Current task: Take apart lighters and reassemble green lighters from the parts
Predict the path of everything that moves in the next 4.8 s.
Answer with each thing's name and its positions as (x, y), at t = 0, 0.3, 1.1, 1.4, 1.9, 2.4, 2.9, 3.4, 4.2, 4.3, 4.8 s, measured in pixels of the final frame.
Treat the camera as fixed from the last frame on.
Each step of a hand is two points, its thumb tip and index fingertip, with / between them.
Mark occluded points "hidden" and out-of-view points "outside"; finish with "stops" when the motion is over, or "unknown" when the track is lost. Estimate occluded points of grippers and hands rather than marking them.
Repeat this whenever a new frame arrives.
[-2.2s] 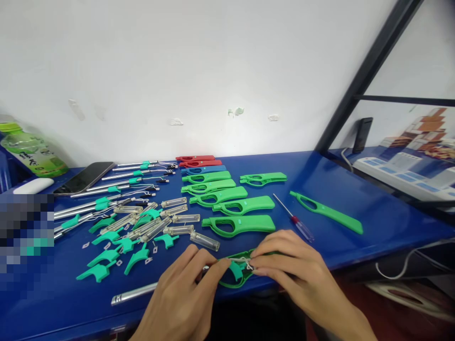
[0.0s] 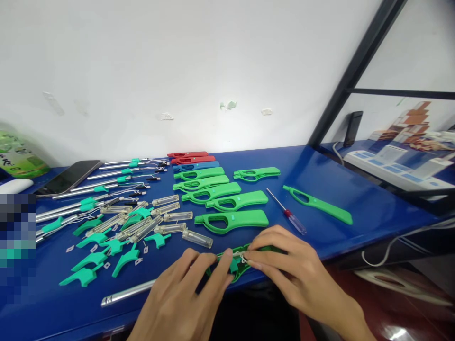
green lighter body with metal nozzle: (232, 264) (233, 263) (218, 269) stops
clear fuel tank: (198, 239) (198, 239) (198, 239) (198, 239) (194, 240) (199, 222) (205, 212) (202, 208) (204, 196) (203, 197) (197, 212)
small white valve lever: (146, 250) (146, 250) (146, 250) (146, 250) hidden hidden hidden hidden (176, 192) (175, 193) (174, 196)
left hand: (213, 276)/(229, 257) (218, 282)/(230, 264) (188, 273)/(203, 252) (135, 244)/(146, 239) (140, 244)/(144, 247) (141, 244)/(148, 252) (141, 239)/(147, 239) (163, 215)/(178, 211) (155, 195)/(171, 205) (155, 195)/(167, 209) (156, 197)/(155, 230)
right hand: (256, 262)/(243, 262) (256, 264)/(243, 263) (257, 258)/(248, 253) (223, 242)/(216, 243) (196, 242)/(204, 236) (206, 221)/(210, 221) (210, 211)/(219, 217) (212, 208)/(205, 213) (215, 196)/(201, 201) (214, 198)/(199, 203) (212, 208)/(193, 218)

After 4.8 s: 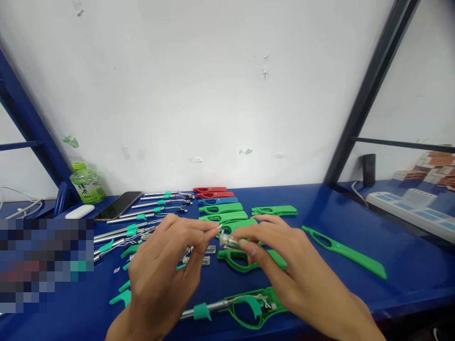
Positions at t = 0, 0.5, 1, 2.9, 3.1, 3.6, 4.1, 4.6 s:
clear fuel tank: (233, 243) (237, 235) (235, 237) (294, 301) (294, 296) (295, 299) (292, 296) (292, 300)
small white valve lever: (220, 229) (222, 229) (221, 231) (286, 315) (288, 307) (290, 312) stops
left hand: (206, 229)/(209, 253) (204, 232)/(209, 256) (207, 230)/(199, 264) unknown
right hand: (244, 241)/(229, 248) (248, 235)/(231, 235) (243, 246)/(223, 242) (282, 294)/(274, 303) (283, 291)/(273, 299) (279, 288)/(272, 298) (280, 275)/(272, 290) (275, 284)/(270, 295)

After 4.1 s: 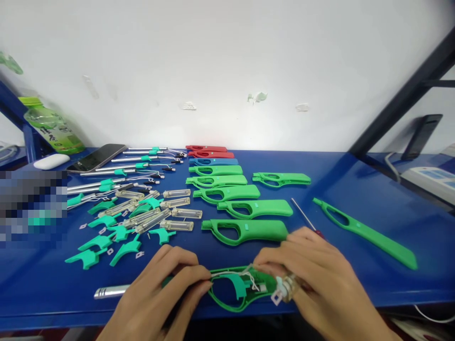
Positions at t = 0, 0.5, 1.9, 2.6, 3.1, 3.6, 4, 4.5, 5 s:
green lighter body with metal nozzle: (228, 285) (229, 286) (229, 286) (230, 286) (238, 286) (247, 283) stops
clear fuel tank: (289, 285) (287, 287) (291, 293) (286, 285) (286, 281) (286, 253) (282, 259) stops
small white valve lever: (277, 297) (276, 298) (281, 307) (273, 299) (273, 294) (270, 255) (264, 262) stops
left hand: (198, 275)/(212, 278) (198, 276)/(210, 276) (197, 277)/(215, 274) (199, 278)/(216, 268) (229, 265)/(251, 253) (233, 261)/(252, 259) (238, 259)/(257, 264) (240, 262)/(259, 267) (243, 262)/(261, 267)
right hand: (275, 255)/(261, 272) (266, 264)/(258, 275) (262, 271)/(260, 280) (262, 255)/(256, 267) (262, 257)/(257, 264) (291, 253)/(285, 260) (281, 257)/(275, 266) (277, 259)/(271, 264) (276, 260)/(273, 264)

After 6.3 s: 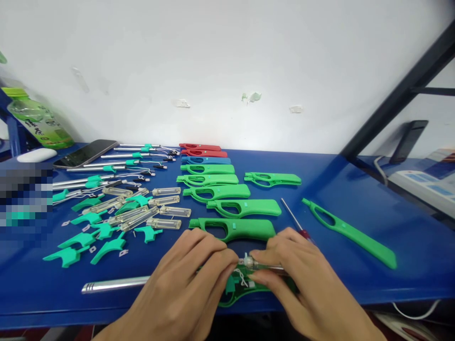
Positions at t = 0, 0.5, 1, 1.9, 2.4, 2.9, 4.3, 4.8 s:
green lighter body with metal nozzle: (231, 284) (230, 285) (235, 286) (230, 284) (226, 284) (232, 286) (226, 272) (216, 274)
green lighter cover half: (350, 232) (350, 232) (350, 232) (350, 232) (350, 232) (350, 232) (351, 233) (307, 247)
small white valve lever: (242, 262) (242, 265) (243, 269) (246, 266) (246, 272) hidden hidden hidden
left hand: (227, 261)/(241, 265) (223, 264)/(242, 267) (236, 272)/(246, 273) (207, 274)/(228, 259) (197, 283)/(218, 271) (191, 287)/(235, 269) (202, 280)/(243, 263) (169, 274)/(194, 263)
right hand: (254, 267)/(253, 272) (252, 272)/(255, 278) (259, 258)/(257, 267) (257, 266)/(255, 260) (260, 270)/(252, 267) (274, 272)/(252, 272) (361, 239)/(360, 222) unknown

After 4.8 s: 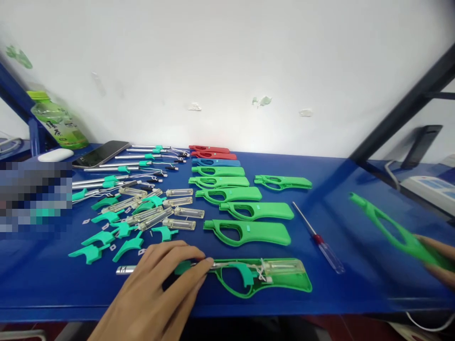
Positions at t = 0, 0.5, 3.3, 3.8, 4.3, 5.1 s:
green lighter body with metal nozzle: (233, 275) (231, 276) hidden hidden (225, 265) (225, 265)
green lighter cover half: (322, 251) (259, 272) hidden hidden hidden hidden
left hand: (188, 273)/(212, 263) (189, 271)/(217, 254) unknown

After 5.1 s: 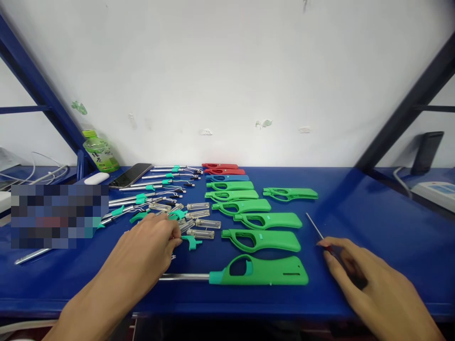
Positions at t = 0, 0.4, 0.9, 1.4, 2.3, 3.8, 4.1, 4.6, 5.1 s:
green lighter body with metal nozzle: (237, 274) (237, 274) (237, 274) (237, 274) (237, 274) (223, 271) (223, 272) stops
red-handled screwdriver: (330, 247) (346, 238) hidden hidden (355, 265) (301, 242) (298, 245) (309, 249) (310, 252)
left hand: (173, 234)/(174, 244) (189, 234)/(189, 237) (271, 243)/(283, 249) (283, 253)/(299, 253) (287, 259)/(304, 262) (284, 274)/(295, 257) (283, 276)/(295, 259) (283, 282)/(296, 262) (283, 283)/(296, 263)
right hand: (325, 256)/(321, 245) (353, 249)/(346, 240) unknown

